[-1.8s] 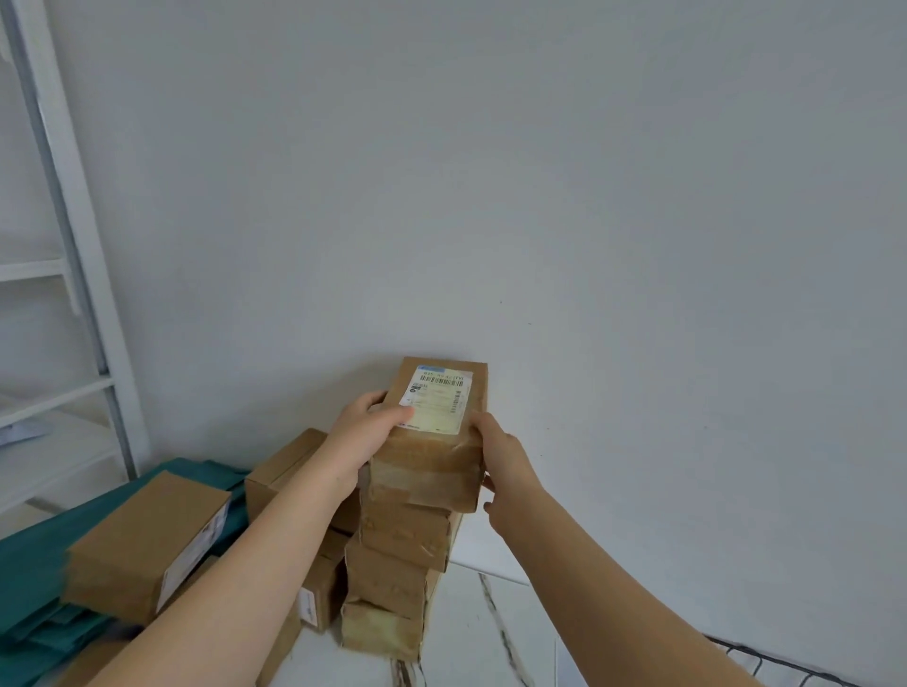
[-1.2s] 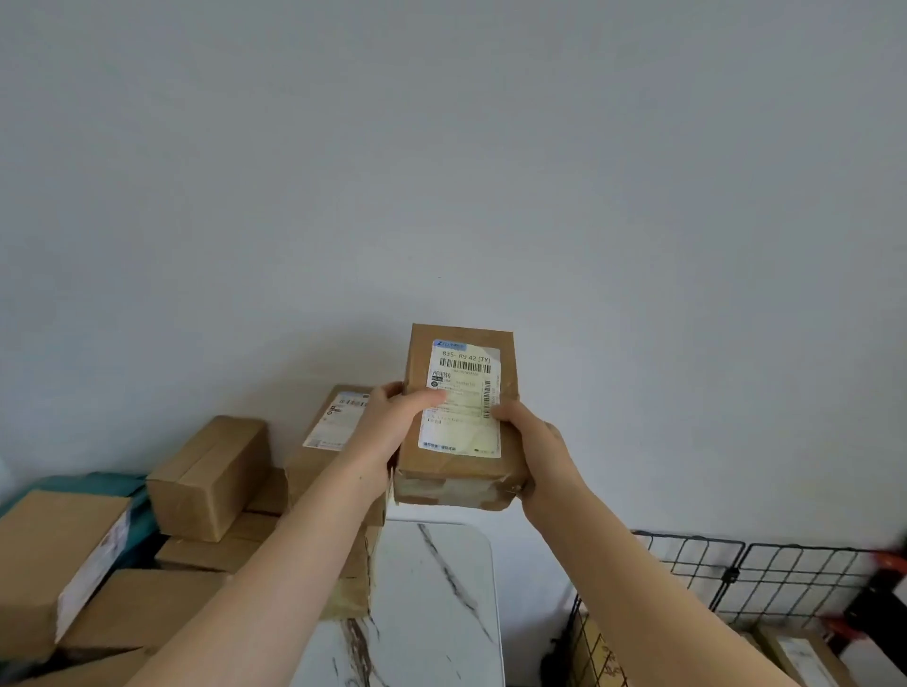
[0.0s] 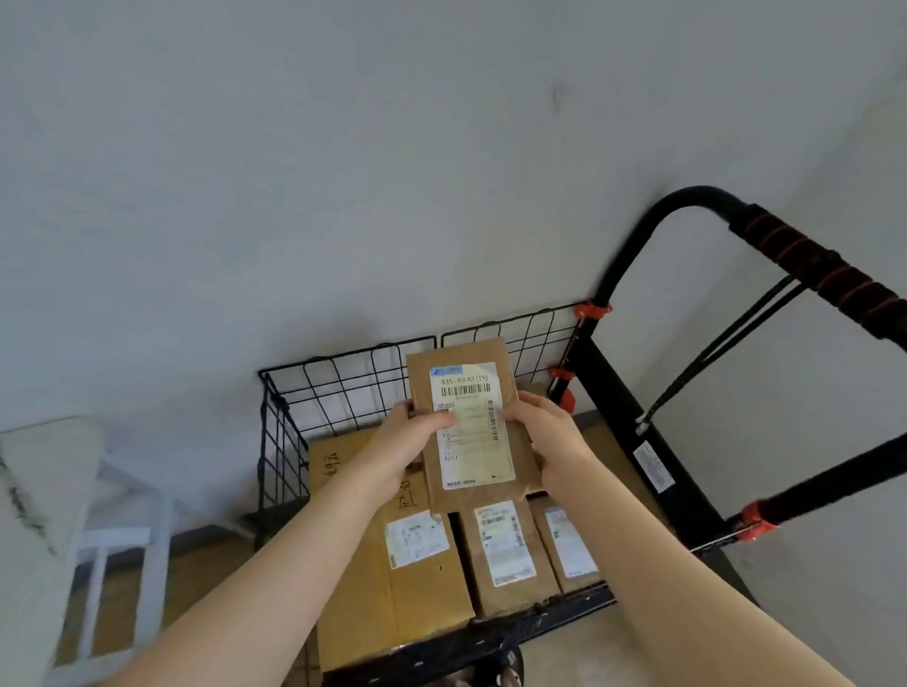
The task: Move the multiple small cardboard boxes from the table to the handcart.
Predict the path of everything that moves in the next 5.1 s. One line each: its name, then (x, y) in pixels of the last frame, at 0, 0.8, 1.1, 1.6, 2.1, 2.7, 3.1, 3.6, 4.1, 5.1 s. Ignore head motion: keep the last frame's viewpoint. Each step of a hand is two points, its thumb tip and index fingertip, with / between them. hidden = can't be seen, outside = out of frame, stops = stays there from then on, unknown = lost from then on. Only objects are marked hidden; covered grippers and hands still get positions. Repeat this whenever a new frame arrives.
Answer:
small cardboard box with yellowish label and blue logo: (471, 425) (583, 522) (585, 527) (576, 515) (567, 513) stops
left hand: (462, 418)/(456, 404) (569, 505)/(553, 512) (571, 504)/(550, 512) (542, 504)/(542, 511) (464, 508)/(462, 503) (233, 594)/(248, 555) outside outside outside outside
right hand: (498, 410)/(504, 392) (594, 497)/(600, 495) (585, 508)/(590, 506) (591, 502)/(593, 488) (557, 502)/(554, 488) (327, 567)/(326, 534) outside outside outside outside

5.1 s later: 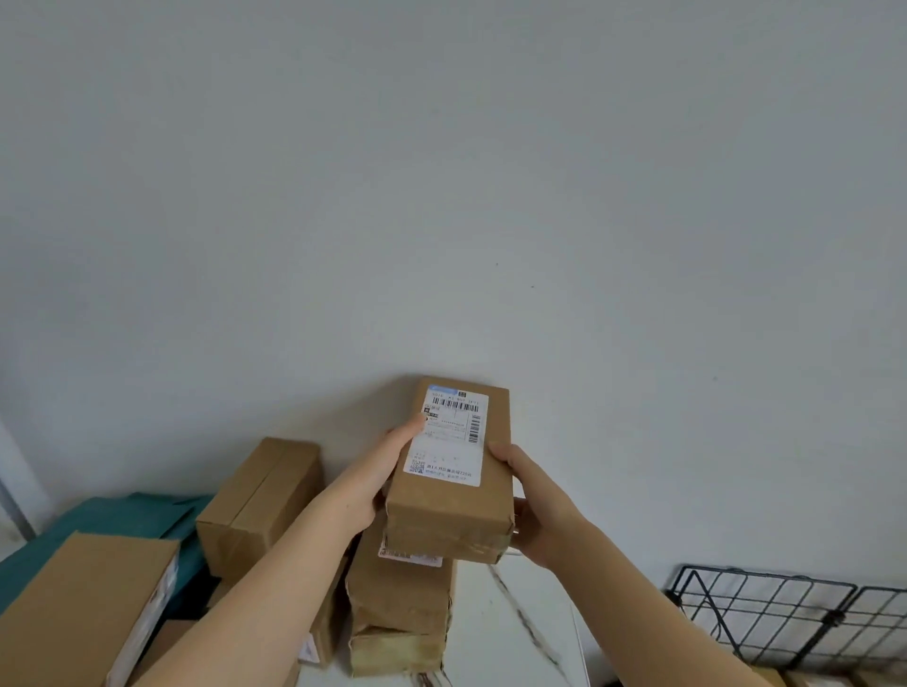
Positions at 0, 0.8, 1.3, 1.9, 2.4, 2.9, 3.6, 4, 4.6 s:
small cardboard box with white label and blue logo: (452, 465) (675, 574) (843, 610) outside outside (729, 686) (720, 670) stops
left hand: (430, 420)/(439, 438) (667, 538)/(630, 518) (852, 581)/(812, 563) (763, 672)/(754, 661) outside/(693, 664) (757, 680)/(730, 636) (785, 608)/(764, 572) (666, 627)/(648, 578) (420, 651)/(414, 601)
right hand: (483, 446)/(476, 462) (738, 590)/(734, 593) outside outside/(816, 680) outside/(744, 660) outside/(768, 680) (834, 644)/(812, 624) (734, 651)/(709, 632) (533, 628)/(510, 617)

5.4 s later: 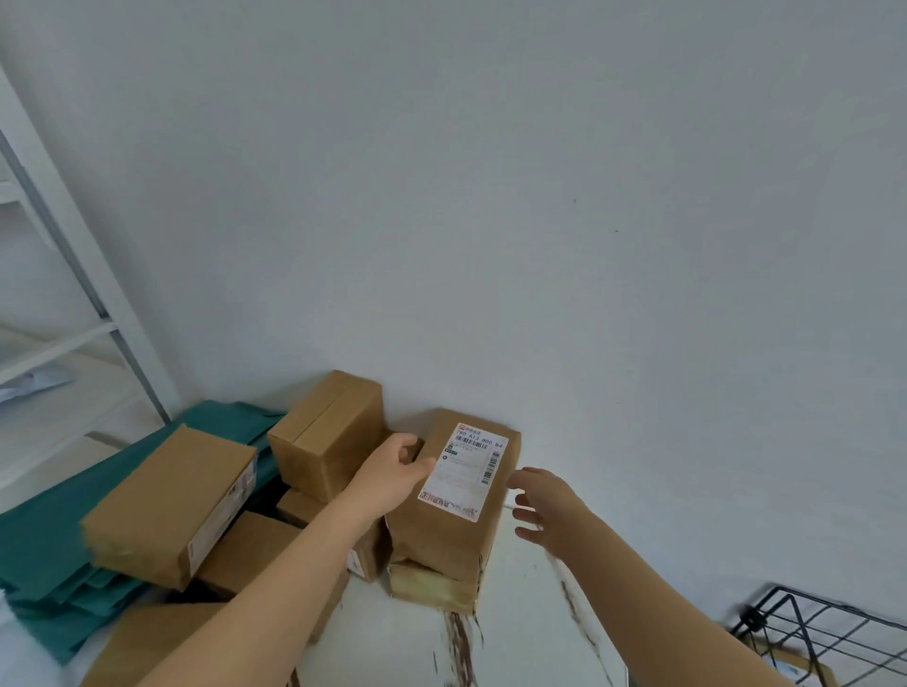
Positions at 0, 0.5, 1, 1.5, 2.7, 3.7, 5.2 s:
small cardboard box with white label and red logo: (456, 489) (457, 486) (467, 486) (566, 548) outside outside outside
left hand: (434, 455)/(417, 432) (435, 473)/(428, 458) (440, 453)/(430, 450) (541, 513)/(531, 504) outside outside outside
right hand: (501, 484)/(510, 474) (470, 486)/(478, 506) (482, 494)/(481, 506) (592, 577)/(585, 578) outside outside outside

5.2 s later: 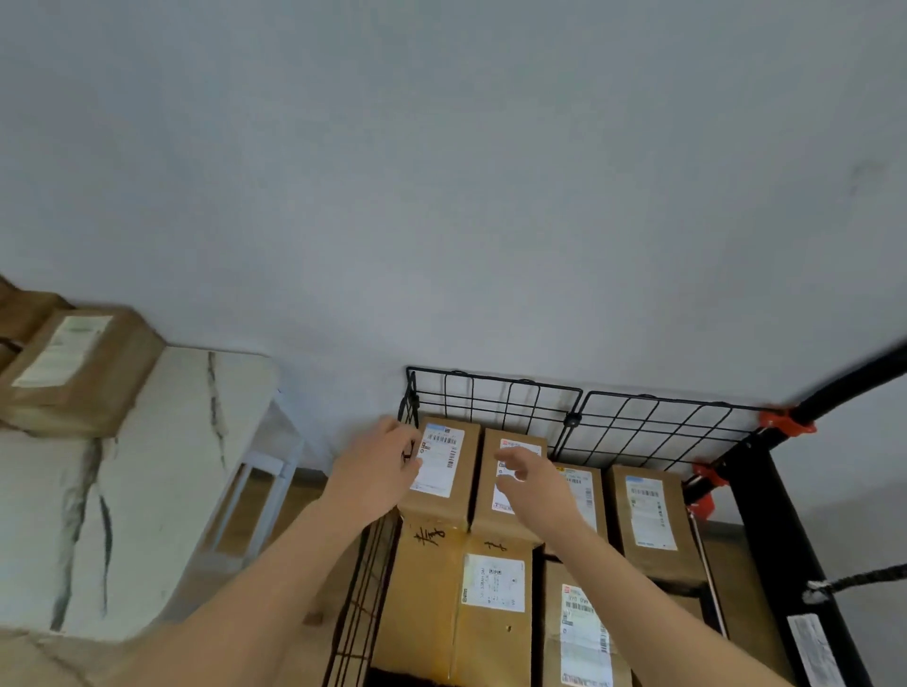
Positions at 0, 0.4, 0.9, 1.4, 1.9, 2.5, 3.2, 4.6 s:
small taped cardboard box with yellowish label: (78, 368) (78, 368) (78, 368) (78, 368) (78, 368) (80, 368) (116, 379) (233, 466)
left hand: (422, 448)/(425, 423) (209, 501)/(227, 463) outside outside outside (6, 335)/(17, 326) (56, 363)/(66, 359) (180, 467)/(212, 438)
right hand: (502, 473)/(493, 445) (325, 510)/(313, 479) outside outside outside (60, 348)/(84, 334) (79, 371)/(112, 378) (214, 477)/(258, 475)

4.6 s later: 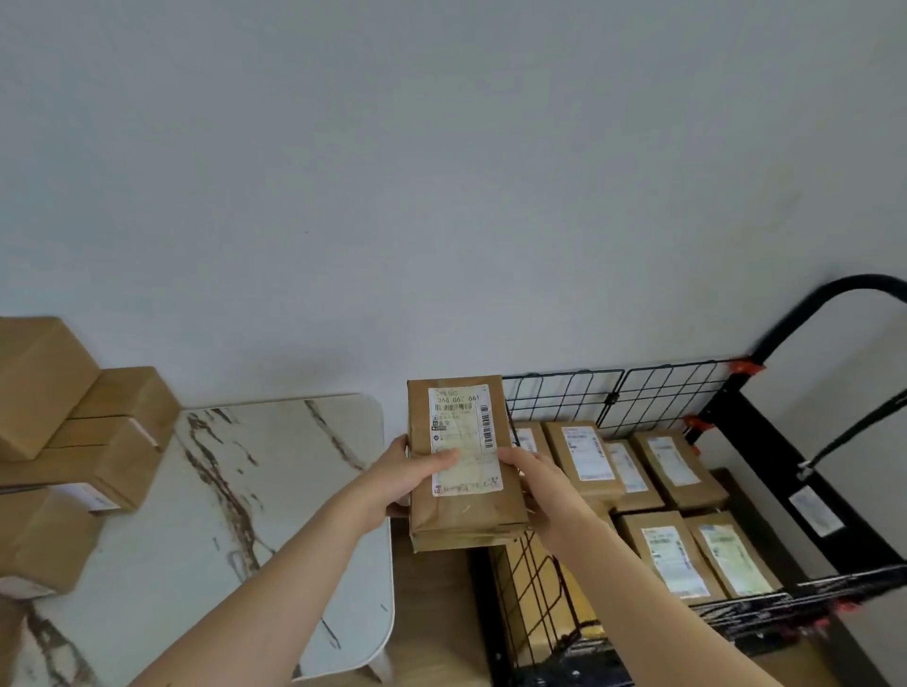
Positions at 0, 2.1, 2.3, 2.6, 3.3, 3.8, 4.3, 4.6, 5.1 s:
small taped cardboard box with yellowish label: (463, 458) (560, 562) (562, 564) (563, 563) (566, 552) stops
right hand: (493, 452)/(501, 453) (583, 531)/(587, 546) (588, 536)/(587, 548) (594, 535)/(589, 541) (597, 466)/(579, 464) (530, 459)/(519, 454) (323, 580)/(298, 584) (167, 649)/(126, 655) outside

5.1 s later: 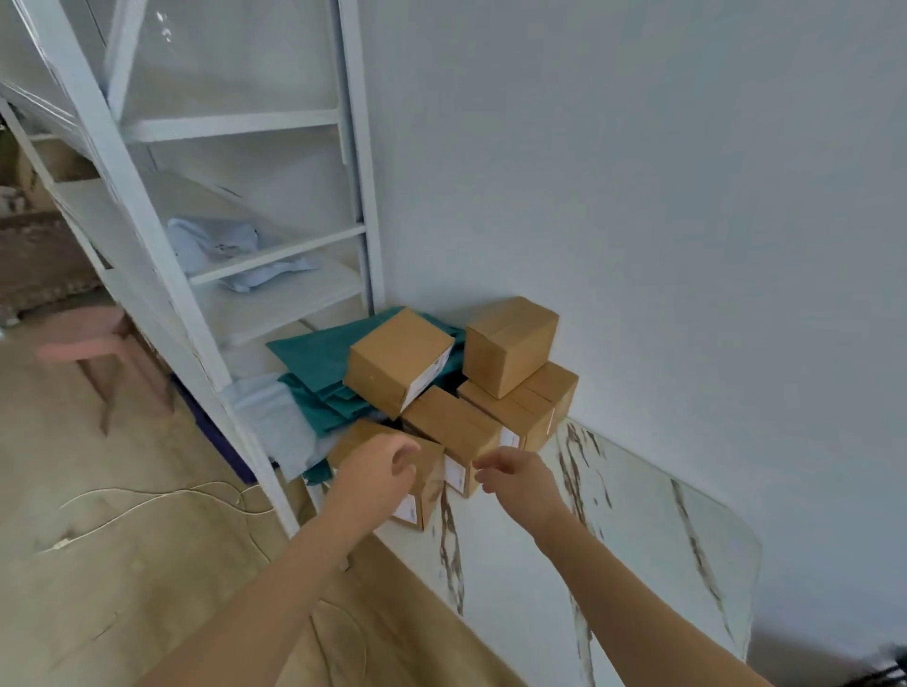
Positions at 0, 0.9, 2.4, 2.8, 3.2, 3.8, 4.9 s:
small cardboard box with large white label and blue logo: (393, 472) (389, 487) (603, 562) (805, 669) outside outside outside
left hand: (412, 460)/(420, 443) (334, 452)/(346, 430) (586, 553)/(580, 542) outside/(835, 664) outside outside outside
right hand: (485, 471)/(471, 464) (388, 489)/(386, 427) (621, 620)/(621, 586) outside outside outside outside

